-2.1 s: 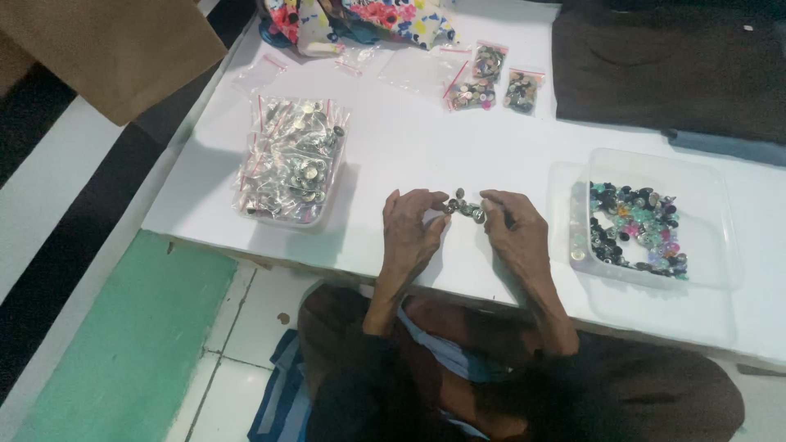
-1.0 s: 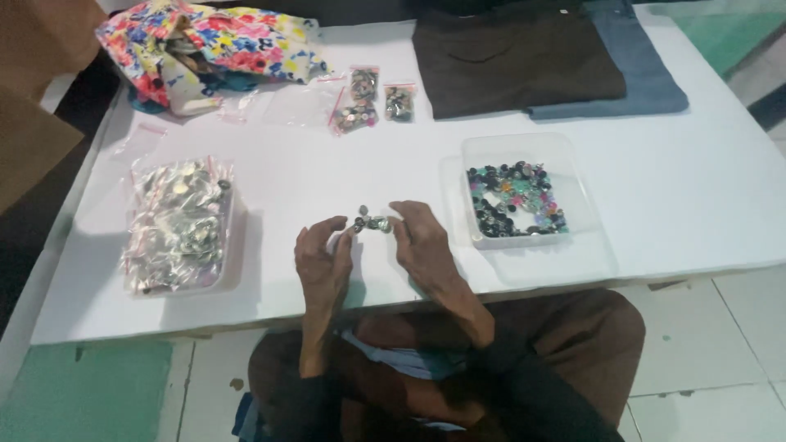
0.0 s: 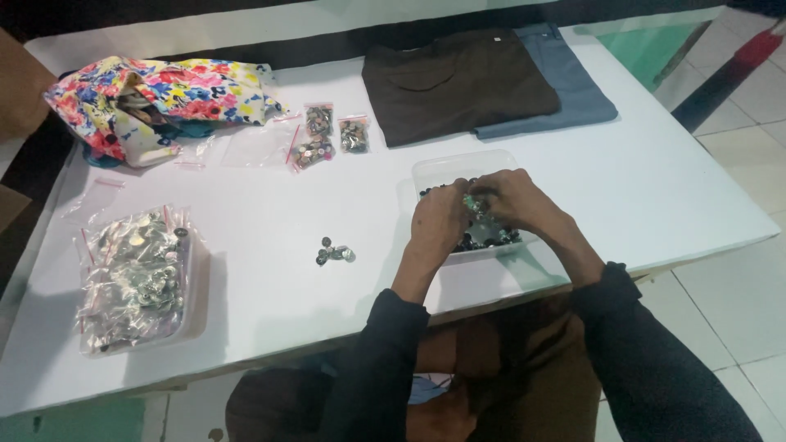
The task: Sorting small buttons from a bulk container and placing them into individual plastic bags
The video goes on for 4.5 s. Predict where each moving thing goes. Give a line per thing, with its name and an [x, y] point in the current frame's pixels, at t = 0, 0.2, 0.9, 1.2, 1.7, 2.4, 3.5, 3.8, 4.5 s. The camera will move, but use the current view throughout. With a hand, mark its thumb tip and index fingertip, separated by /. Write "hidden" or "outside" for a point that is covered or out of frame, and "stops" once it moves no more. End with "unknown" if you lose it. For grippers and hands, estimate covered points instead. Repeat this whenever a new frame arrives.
small clear zip bag with red seal: [195, 155] [195, 155] [195, 155] [195, 155] [195, 155] [195, 155] [211, 178] [230, 204] [264, 234]
left hand: [457, 210]/[466, 191] [464, 205]/[469, 187] [346, 265]/[343, 262] [325, 265]/[324, 260] [320, 268]/[312, 264] [268, 251]/[265, 240] [255, 262]/[223, 241] [256, 268]/[226, 235] [266, 235]/[262, 233]
right hand: [481, 195]/[471, 191] [483, 198]/[473, 187] [359, 260]/[346, 255] [338, 261]/[335, 251] [329, 268]/[330, 248] [235, 213]/[234, 204] [227, 200]/[210, 203] [238, 214]/[235, 220] [277, 228]/[273, 225]

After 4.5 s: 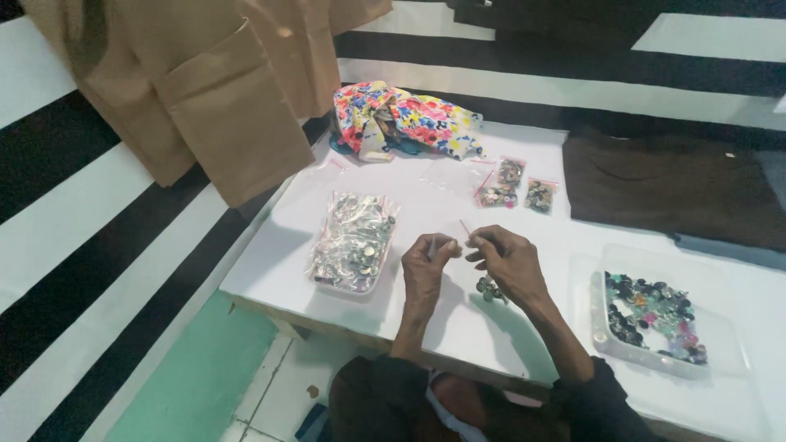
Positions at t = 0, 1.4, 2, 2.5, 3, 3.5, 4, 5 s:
small clear zip bag with red seal: [453, 241] [511, 306] [511, 331] [517, 379] [501, 391] [498, 325] [471, 294] [482, 291]
left hand: [456, 242]/[451, 239] [503, 302]/[510, 290] [498, 328]/[497, 319] [481, 429]/[516, 373] [487, 388]/[490, 385] [486, 327]/[487, 325] [459, 292]/[460, 288] [467, 288]/[473, 282]
right hand: [474, 239]/[468, 236] [519, 314]/[519, 306] [553, 358]/[527, 336] [552, 418]/[522, 376] [529, 405]/[512, 386] [484, 355]/[508, 279] [500, 306]/[501, 289] [504, 280]/[500, 266]

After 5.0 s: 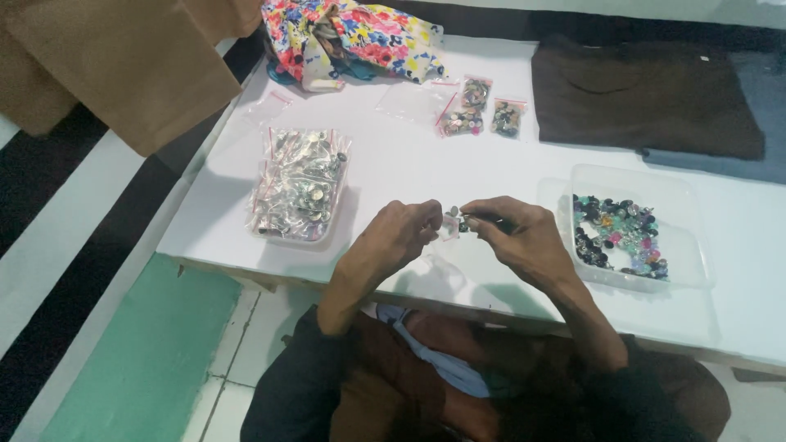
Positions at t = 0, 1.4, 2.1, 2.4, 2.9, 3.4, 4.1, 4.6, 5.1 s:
small clear zip bag with red seal: [447, 236] [424, 237] [422, 239] [421, 239] [436, 239] [424, 234] [432, 236] [439, 239] [412, 230]
bunch of small metallic buttons: [461, 221] [461, 221] [461, 221] [461, 221] [442, 223] [425, 248] [431, 250] [439, 250] [413, 242]
left hand: [431, 234]/[437, 227] [411, 231]/[415, 223] [408, 230]/[412, 225] [408, 232]/[412, 225] [426, 231]/[430, 224] [414, 228]/[417, 222] [420, 229]/[422, 223] [427, 229]/[431, 224] [395, 226]/[402, 219]
right hand: [469, 223]/[465, 207] [467, 225]/[462, 210] [453, 239]/[452, 230] [467, 234]/[468, 225] [445, 226]/[440, 213] [467, 218]/[461, 209] [484, 212]/[479, 201] [447, 222]/[441, 208] [451, 235]/[439, 221]

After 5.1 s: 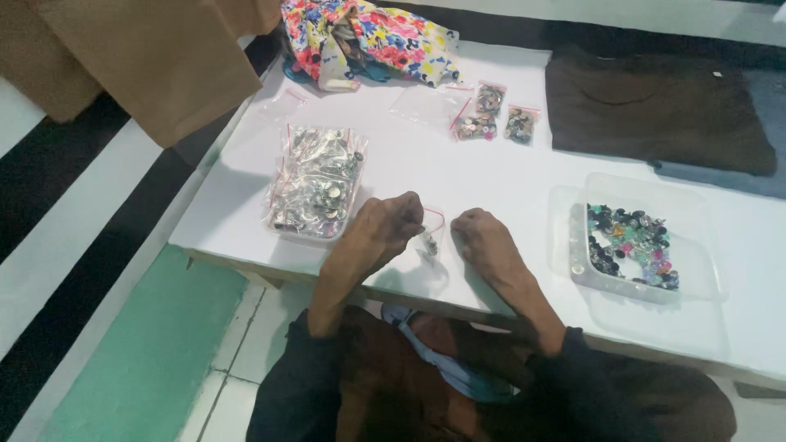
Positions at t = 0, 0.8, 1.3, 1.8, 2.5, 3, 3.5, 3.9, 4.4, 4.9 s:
small clear zip bag with red seal: [430, 233] [452, 240] [448, 241] [455, 239] [456, 234] [450, 233] [402, 171] [333, 139] [331, 147] [335, 145]
bunch of small metallic buttons: [430, 246] [452, 250] [448, 250] [450, 249] [452, 245] [450, 245] [413, 186] [347, 148] stops
left hand: [412, 228]/[420, 222] [446, 228]/[447, 223] [444, 227]/[446, 220] [464, 233]/[456, 222] [466, 220]/[462, 216] [450, 215]/[449, 216] [377, 156]/[367, 148] [304, 130]/[305, 132] [309, 133]/[302, 122] [312, 130]/[304, 119]
right hand: [464, 240]/[452, 226] [465, 218]/[455, 202] [458, 239]/[453, 221] [476, 235]/[473, 219] [471, 220]/[465, 211] [459, 231]/[458, 209] [422, 169]/[423, 157] [350, 126]/[354, 115] [344, 132]/[345, 124] [349, 132]/[352, 121]

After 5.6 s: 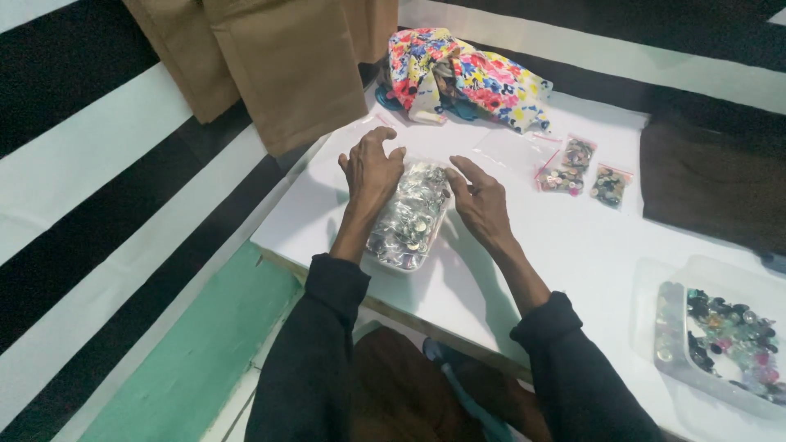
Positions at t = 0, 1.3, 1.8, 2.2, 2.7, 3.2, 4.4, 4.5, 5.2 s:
left hand: [399, 150]/[396, 135] [713, 326]/[733, 313] [698, 319]/[708, 315] [704, 318]/[737, 317] [708, 327]/[759, 305] [688, 312]/[741, 300] [688, 309]/[737, 299] [690, 308]/[740, 297] [724, 295]/[753, 296]
right hand: [449, 168]/[452, 156] [757, 321]/[747, 315] [732, 327]/[727, 311] [774, 313]/[769, 294] outside/[778, 292] [739, 335]/[724, 318] [737, 312]/[726, 299] [728, 318]/[711, 306] [725, 309]/[716, 290]

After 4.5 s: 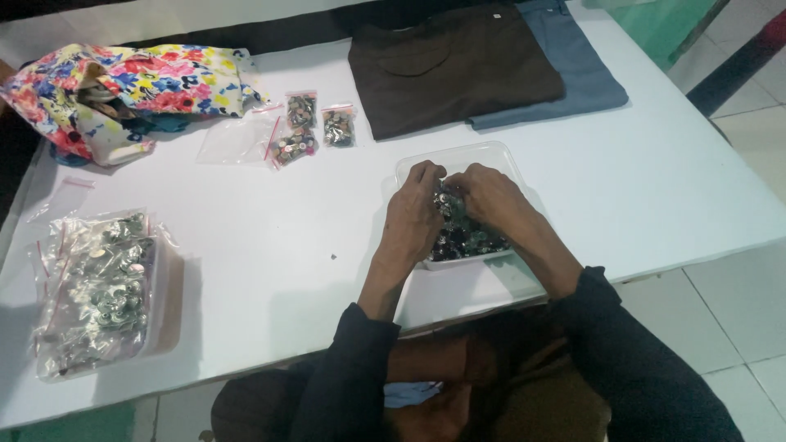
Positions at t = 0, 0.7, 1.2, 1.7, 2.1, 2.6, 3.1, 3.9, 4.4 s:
left hand: [423, 206]/[445, 177] [426, 186]/[442, 175] [423, 192]/[441, 186] [474, 208]/[476, 194] [439, 235]/[464, 181] [433, 218]/[462, 180] [439, 217]/[464, 183] [444, 231]/[458, 197] [451, 221]/[458, 195]
right hand: [460, 192]/[450, 188] [461, 184]/[450, 171] [473, 204]/[462, 205] [488, 214]/[486, 214] [492, 209]/[485, 215] [494, 238]/[481, 247] [500, 243]/[481, 248] [483, 208]/[484, 204] [470, 205]/[467, 196]

